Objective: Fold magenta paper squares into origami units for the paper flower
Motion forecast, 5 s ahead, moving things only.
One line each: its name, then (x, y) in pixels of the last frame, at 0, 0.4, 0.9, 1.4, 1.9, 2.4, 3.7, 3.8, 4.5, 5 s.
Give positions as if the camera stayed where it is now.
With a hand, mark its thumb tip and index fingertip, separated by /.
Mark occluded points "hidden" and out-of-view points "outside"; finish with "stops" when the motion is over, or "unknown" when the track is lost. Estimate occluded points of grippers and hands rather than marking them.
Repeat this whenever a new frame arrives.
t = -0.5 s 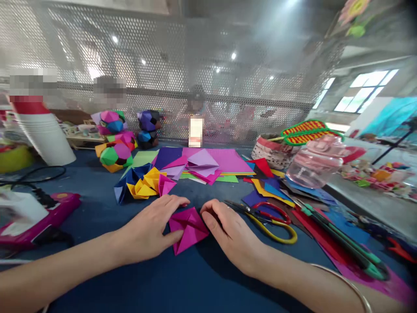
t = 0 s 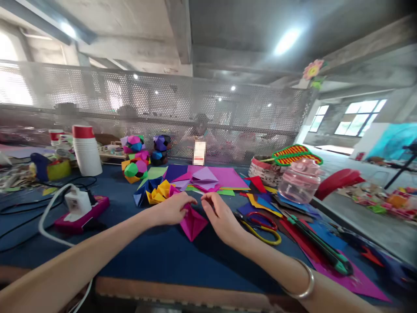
magenta folded origami unit: (193, 223) (187, 190) (191, 195) (186, 197) (180, 224) (191, 228) (194, 225) stops
left hand: (196, 210)/(196, 204) (185, 183)/(184, 177) (190, 191)/(190, 183) (189, 188)/(191, 185) (190, 206)/(191, 202) (190, 228)/(187, 225) (194, 229)/(187, 228) (193, 228)/(187, 228) (194, 228)/(189, 225) (195, 229)/(191, 224)
right hand: (203, 201)/(201, 201) (182, 192)/(181, 192) (186, 201)/(184, 199) (185, 203)/(184, 202) (186, 230)/(188, 222) (190, 230)/(190, 229) (197, 235)/(199, 229) (197, 234)/(199, 230) (196, 233)/(198, 230) (195, 243)/(199, 229)

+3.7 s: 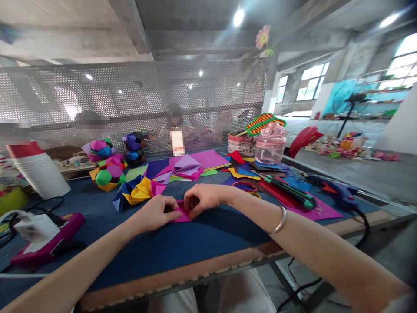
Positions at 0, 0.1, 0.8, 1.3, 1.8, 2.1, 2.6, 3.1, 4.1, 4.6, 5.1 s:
magenta folded origami unit: (182, 211) (182, 212) (183, 212) (182, 211) (178, 209) (182, 212) (180, 212) (178, 212) (173, 185) (176, 185) (171, 189)
left hand: (182, 214)/(177, 216) (182, 214)/(177, 216) (183, 213)/(177, 213) (184, 214)/(180, 211) (181, 211)/(178, 206) (182, 213)/(180, 209) (182, 217)/(180, 211) (176, 218)/(176, 212) (166, 184)/(165, 184) (172, 185)/(170, 175) (165, 180)/(166, 180)
right hand: (186, 218)/(187, 213) (185, 217)/(188, 213) (185, 217)/(187, 214) (185, 226)/(187, 213) (185, 226)/(188, 212) (185, 226)/(189, 213) (187, 226)/(189, 212) (186, 225)/(188, 212) (171, 197)/(174, 200) (175, 193)/(176, 192) (173, 196)/(175, 197)

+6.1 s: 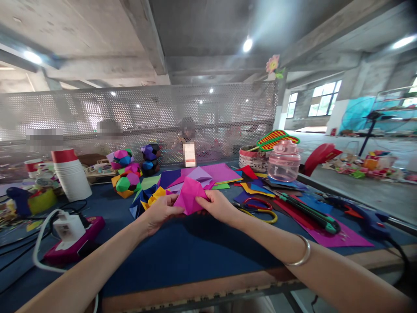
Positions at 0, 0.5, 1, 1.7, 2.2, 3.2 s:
magenta folded origami unit: (191, 196) (195, 194) (194, 195) (194, 198) (192, 202) (193, 204)
left hand: (189, 203)/(191, 202) (186, 198)/(185, 198) (187, 199)/(186, 189) (187, 201)/(186, 199) (189, 200)/(187, 202) (191, 208)/(190, 206)

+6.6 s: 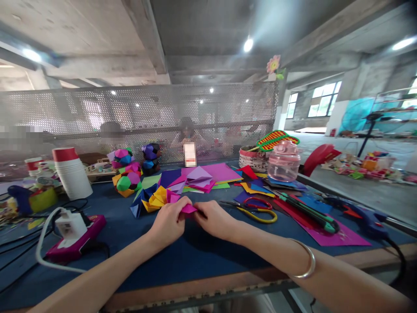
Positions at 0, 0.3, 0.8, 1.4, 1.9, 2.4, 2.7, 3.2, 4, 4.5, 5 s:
magenta folded origami unit: (188, 209) (190, 202) (191, 203) (194, 201) (195, 203) (194, 200) (193, 197) (162, 173) hidden hidden hidden
left hand: (195, 209)/(193, 206) (192, 206)/(190, 205) (191, 206)/(188, 206) (190, 210)/(186, 210) (192, 215)/(187, 213) (187, 209)/(181, 210) (187, 207)/(180, 208) (161, 187)/(155, 184) (189, 211)/(192, 203) (178, 198)/(177, 193) (182, 202)/(181, 198)
right hand: (188, 214)/(191, 211) (191, 208)/(193, 203) (190, 207)/(192, 202) (190, 203)/(191, 202) (189, 202)/(190, 203) (190, 201)/(190, 202) (191, 198)/(191, 202) (193, 199)/(191, 193) (192, 200)/(192, 195) (187, 198)/(187, 193) unknown

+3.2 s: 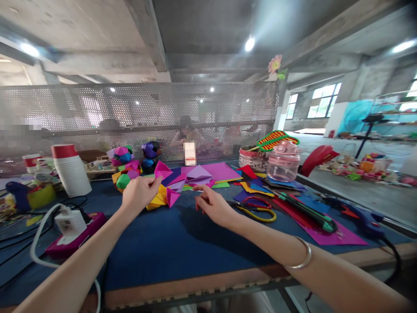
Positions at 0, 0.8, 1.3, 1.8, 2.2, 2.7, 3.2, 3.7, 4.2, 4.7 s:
magenta folded origami unit: (162, 171) hidden hidden hidden (159, 200) stops
magenta pre-creased paper square: (178, 179) (178, 179) (178, 179) (178, 179) (178, 179) (179, 162) (185, 175) (182, 197) (188, 211) (194, 222)
left hand: (161, 185)/(156, 182) (189, 210)/(192, 201) (178, 197)/(177, 192) (182, 200)/(181, 196) (185, 204)/(184, 199) (186, 203)/(185, 199) (183, 185)/(180, 175) (182, 184)/(184, 185) (191, 204)/(191, 188) (197, 242)/(203, 224)

